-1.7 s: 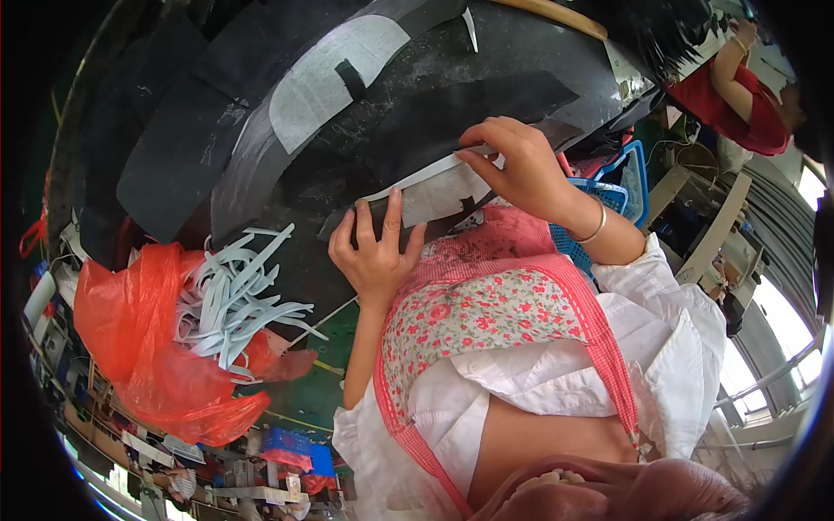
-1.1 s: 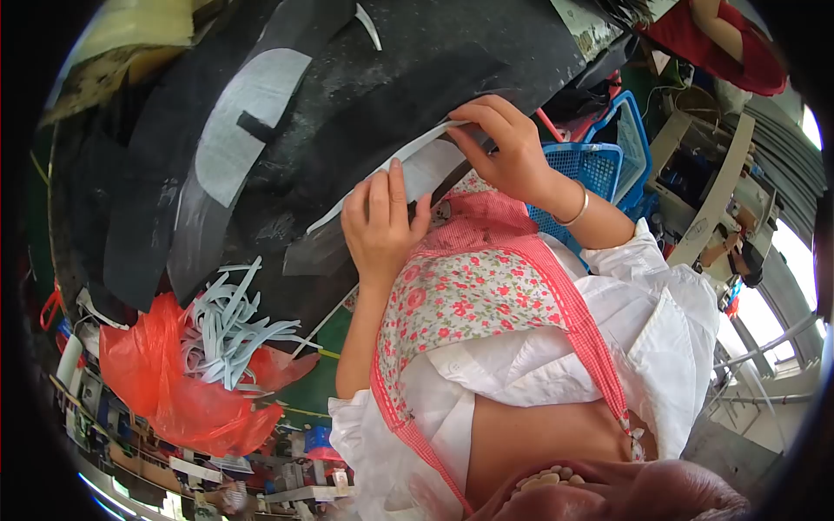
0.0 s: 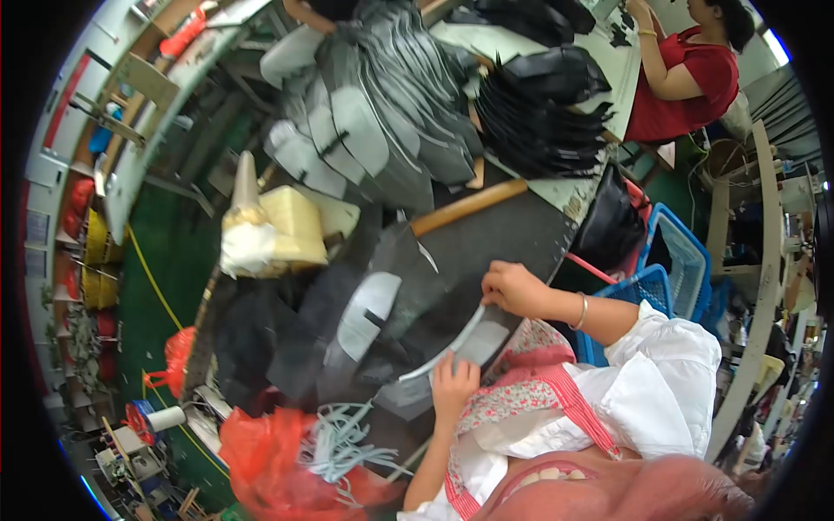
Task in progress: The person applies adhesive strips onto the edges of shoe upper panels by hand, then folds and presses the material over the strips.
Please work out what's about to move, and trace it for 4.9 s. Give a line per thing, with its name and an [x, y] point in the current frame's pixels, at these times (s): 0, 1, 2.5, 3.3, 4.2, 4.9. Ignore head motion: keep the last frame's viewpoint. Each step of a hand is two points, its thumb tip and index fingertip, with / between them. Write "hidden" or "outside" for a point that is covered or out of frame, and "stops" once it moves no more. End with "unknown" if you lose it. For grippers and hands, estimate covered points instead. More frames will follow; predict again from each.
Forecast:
black shoe upper panel with white patch: [446, 341] [427, 356] [449, 354] [446, 369] [424, 396] [430, 375]
white adhesive strip: [451, 346] [424, 373] [420, 382] hidden hidden hidden
left hand: [469, 370]/[467, 371] [517, 332]/[486, 307] [460, 385]/[450, 361] [454, 393]/[446, 382] [400, 404]/[386, 397] [411, 400]/[390, 395]
right hand: [484, 302]/[489, 294] [476, 299]/[468, 273] [519, 330]/[515, 321] [492, 370]/[481, 361] [462, 395]/[457, 384] [435, 344]/[428, 321]

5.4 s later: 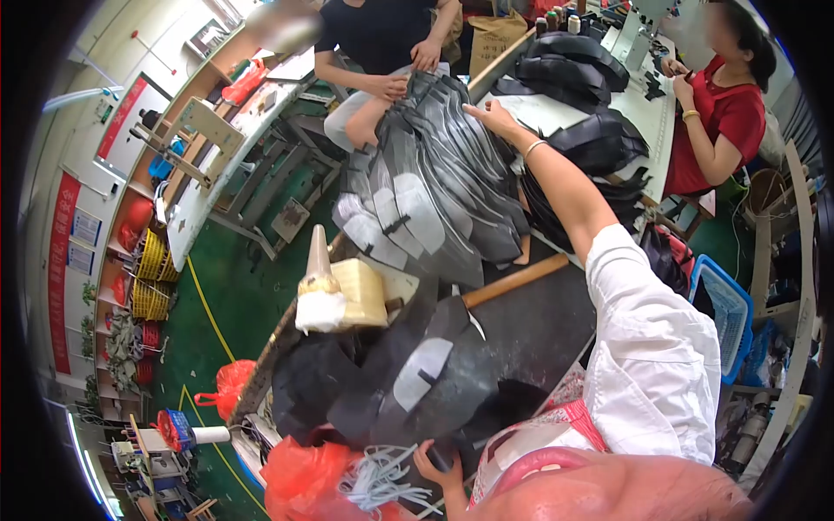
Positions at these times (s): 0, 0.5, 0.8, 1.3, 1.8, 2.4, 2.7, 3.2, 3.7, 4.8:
black shoe upper panel with white patch: [480, 419] [481, 412] [477, 418] [474, 426] [471, 434] [476, 429] [475, 435] [470, 440] [463, 449] [488, 407]
left hand: [454, 446]/[433, 443] [451, 437]/[431, 436] [449, 435]/[430, 432] [447, 440]/[429, 437] [450, 447]/[435, 446] [458, 446]/[441, 440] [455, 446]/[440, 439] [450, 449]/[439, 438] [440, 455]/[438, 441] [498, 418]/[494, 416]
right hand: [462, 107]/[488, 103] [416, 145]/[429, 136] [417, 146]/[428, 136] [420, 143]/[436, 132] [512, 390]/[508, 376] [499, 435]/[490, 422] [509, 433]/[502, 425] [496, 441]/[490, 433] [488, 450]/[483, 443] [518, 411]/[505, 403]

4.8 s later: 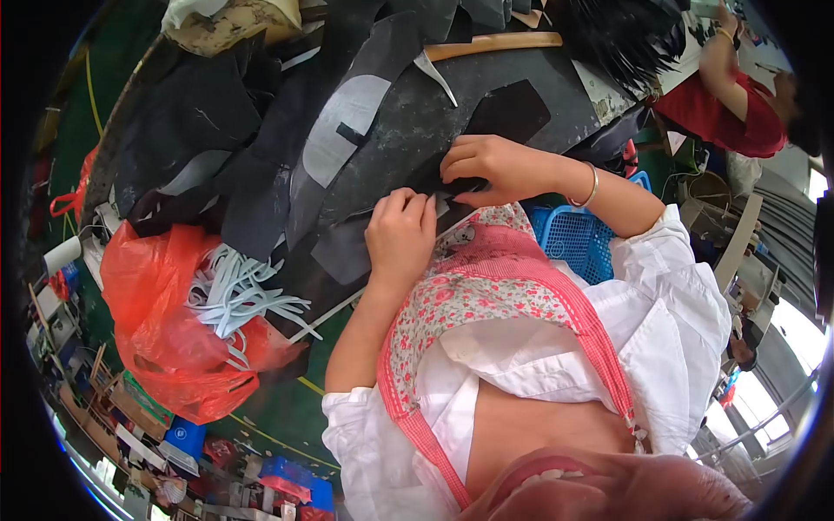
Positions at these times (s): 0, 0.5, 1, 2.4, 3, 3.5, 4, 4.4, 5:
black shoe upper panel with white patch: [326, 124] [326, 124] [326, 124] [360, 94] [383, 207] [377, 209] [398, 196] stops
white adhesive strip: hidden hidden hidden hidden hidden hidden [295, 314] [262, 323] [395, 116]
bundle of white adhesive strips: [235, 293] [235, 293] [235, 293] [235, 293] [235, 293] [235, 293] [222, 316] [233, 298] [220, 305]
left hand: [433, 202]/[426, 199] [431, 199]/[424, 204] [449, 222]/[442, 209] [355, 166]/[320, 132] [284, 258]/[255, 255] [283, 298]/[256, 315] [298, 322]/[286, 325] [281, 303]/[271, 298] [192, 324]/[165, 374]
right hand: [466, 200]/[452, 182] [460, 195]/[458, 188] [475, 214]/[462, 204] [489, 58]/[492, 37] [435, 224]/[417, 196] [419, 187]/[411, 174] [302, 304]/[315, 293] [264, 320]/[259, 309] [414, 155]/[385, 118]

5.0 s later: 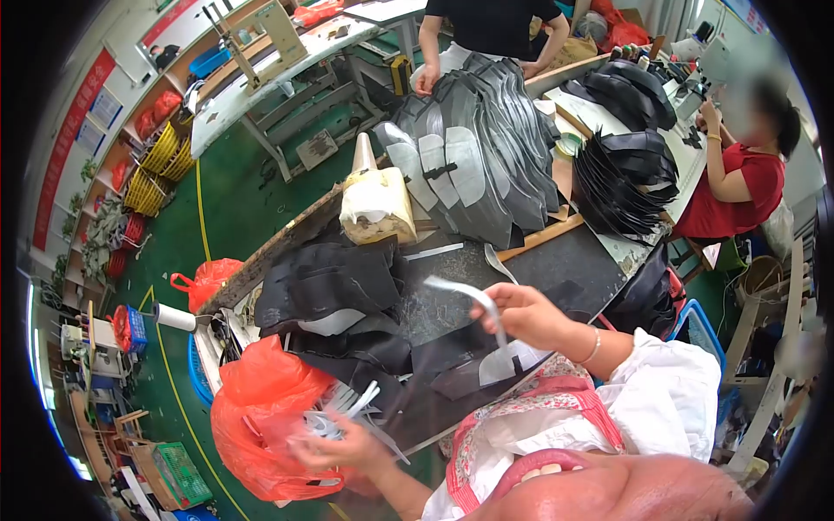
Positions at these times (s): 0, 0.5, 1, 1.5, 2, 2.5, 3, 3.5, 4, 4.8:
black shoe upper panel with white patch: [485, 354] [494, 351] [480, 354] [485, 354] [491, 346] [500, 341] [511, 335] [507, 345] [506, 346] [511, 358]
white adhesive strip: [482, 300] [523, 318] [472, 371] [477, 367] [495, 354] [501, 351] [518, 340] [509, 351] [498, 358] [477, 380]
left hand: [325, 409]/[293, 427] [470, 386]/[461, 373] [470, 388]/[462, 376] [474, 387]/[463, 371] [490, 387]/[477, 364] [534, 368]/[521, 341] [536, 364]/[530, 336] [520, 381]/[516, 367] [569, 349]/[555, 316] [540, 378]/[528, 360]
right hand: [493, 320]/[477, 301] [535, 318]/[526, 323] [482, 367]/[486, 364] [490, 368]/[491, 362] [526, 339]/[526, 331] [535, 337]/[541, 324] [550, 323]/[555, 310] [551, 321]/[558, 315] [537, 300]/[539, 284] [574, 349]/[578, 341]

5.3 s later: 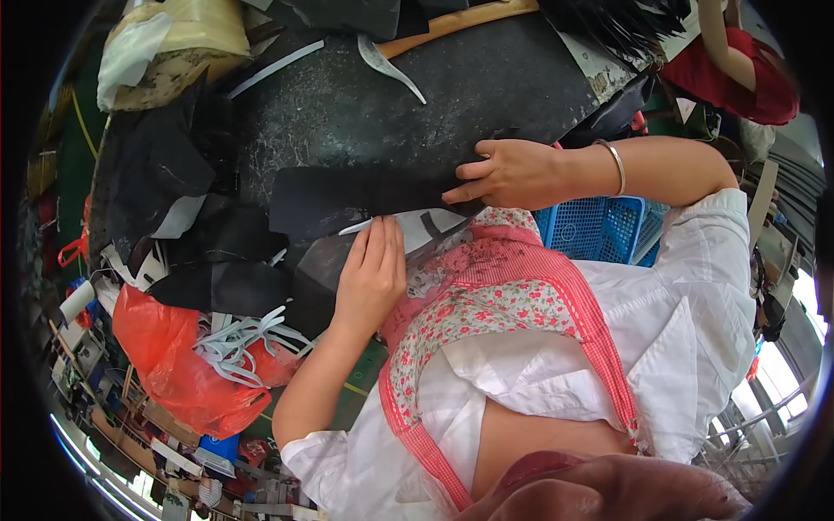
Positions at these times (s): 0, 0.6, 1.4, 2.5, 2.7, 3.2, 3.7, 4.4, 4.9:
black shoe upper panel with white patch: [397, 208] [375, 225] [344, 255] [415, 208] [413, 215] [416, 215] [413, 213] outside hidden
left hand: [389, 259]/[391, 224] [340, 243]/[326, 253] [321, 253]/[310, 232] [411, 234]/[404, 240] [409, 227]/[402, 224] [418, 235]/[411, 232] [413, 248]/[423, 228] [462, 384]/[448, 432] [324, 404]/[317, 428]
right hand: [504, 206]/[501, 196] [430, 242]/[430, 219] [384, 273]/[382, 258] [460, 249]/[455, 228] [468, 243]/[450, 225] [470, 247]/[444, 236] [457, 243]/[449, 233] outside [237, 313]/[183, 288]

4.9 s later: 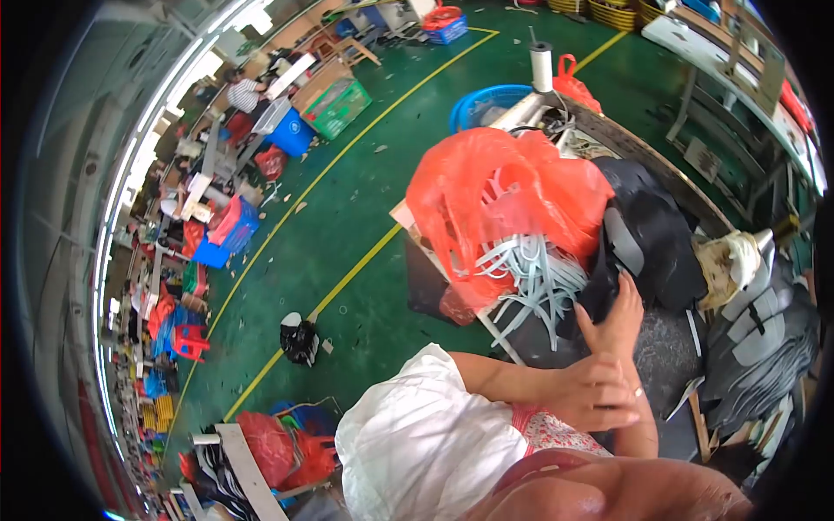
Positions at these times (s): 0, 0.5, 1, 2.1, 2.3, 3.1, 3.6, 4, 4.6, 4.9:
black shoe upper panel with white patch: [599, 287] [654, 357] [639, 392] [633, 405] [633, 407] [636, 406] [630, 401] [629, 397] [636, 404] [635, 405]
white adhesive strip: hidden hidden hidden [687, 427] [666, 426] [626, 374] [635, 397] [635, 397] [641, 412] [641, 414]
left hand: [621, 413]/[631, 416] [564, 327]/[571, 306] [575, 316]/[581, 306] [601, 404]/[621, 385] [607, 405]/[629, 383] [602, 390]/[620, 374] [605, 394]/[629, 369] [604, 404]/[629, 384] [616, 436]/[643, 421] [615, 435]/[643, 426]
right hand: [586, 306]/[624, 275] [675, 390]/[671, 367] [675, 393]/[687, 381] [678, 440]/[679, 431] [663, 439]/[659, 436] [626, 380]/[628, 381] [642, 416]/[647, 416] [644, 419]/[650, 419] [648, 444]/[658, 445] [648, 443]/[659, 445]

